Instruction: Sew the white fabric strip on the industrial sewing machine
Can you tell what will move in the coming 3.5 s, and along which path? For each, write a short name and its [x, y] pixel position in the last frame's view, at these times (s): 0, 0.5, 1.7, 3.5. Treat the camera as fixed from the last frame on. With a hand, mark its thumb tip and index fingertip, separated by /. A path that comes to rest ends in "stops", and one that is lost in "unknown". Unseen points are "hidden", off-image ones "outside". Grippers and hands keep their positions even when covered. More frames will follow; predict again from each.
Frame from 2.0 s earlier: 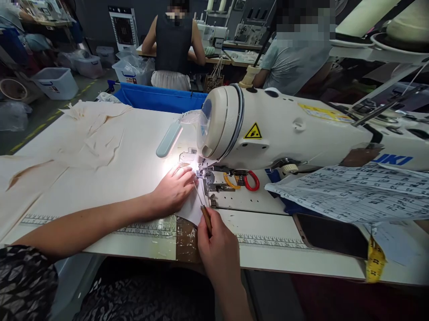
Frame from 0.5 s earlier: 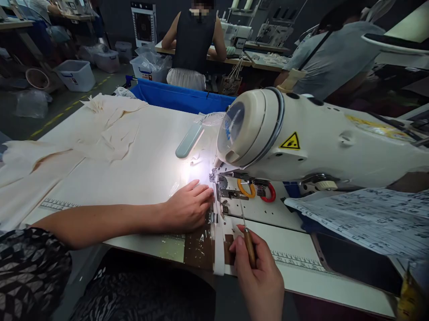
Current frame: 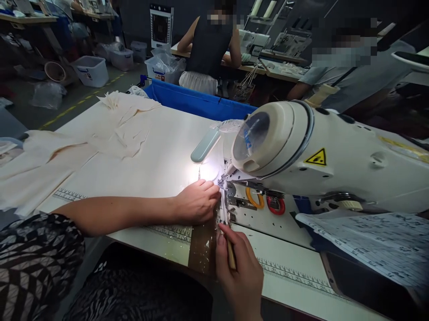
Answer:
wooden-handled awl: [230, 250] [219, 233] [229, 246] [266, 220]
white fabric piece: [213, 171] [213, 171] [213, 160] [221, 147]
narrow white elastic strip: [223, 218] [223, 209] [219, 217] [231, 254]
left hand: [212, 208]/[209, 205] [214, 205]/[210, 203] [207, 186]/[216, 178] unknown
right hand: [223, 237]/[219, 225] [217, 222]/[213, 212] [222, 230]/[220, 217] [270, 231]/[262, 217]

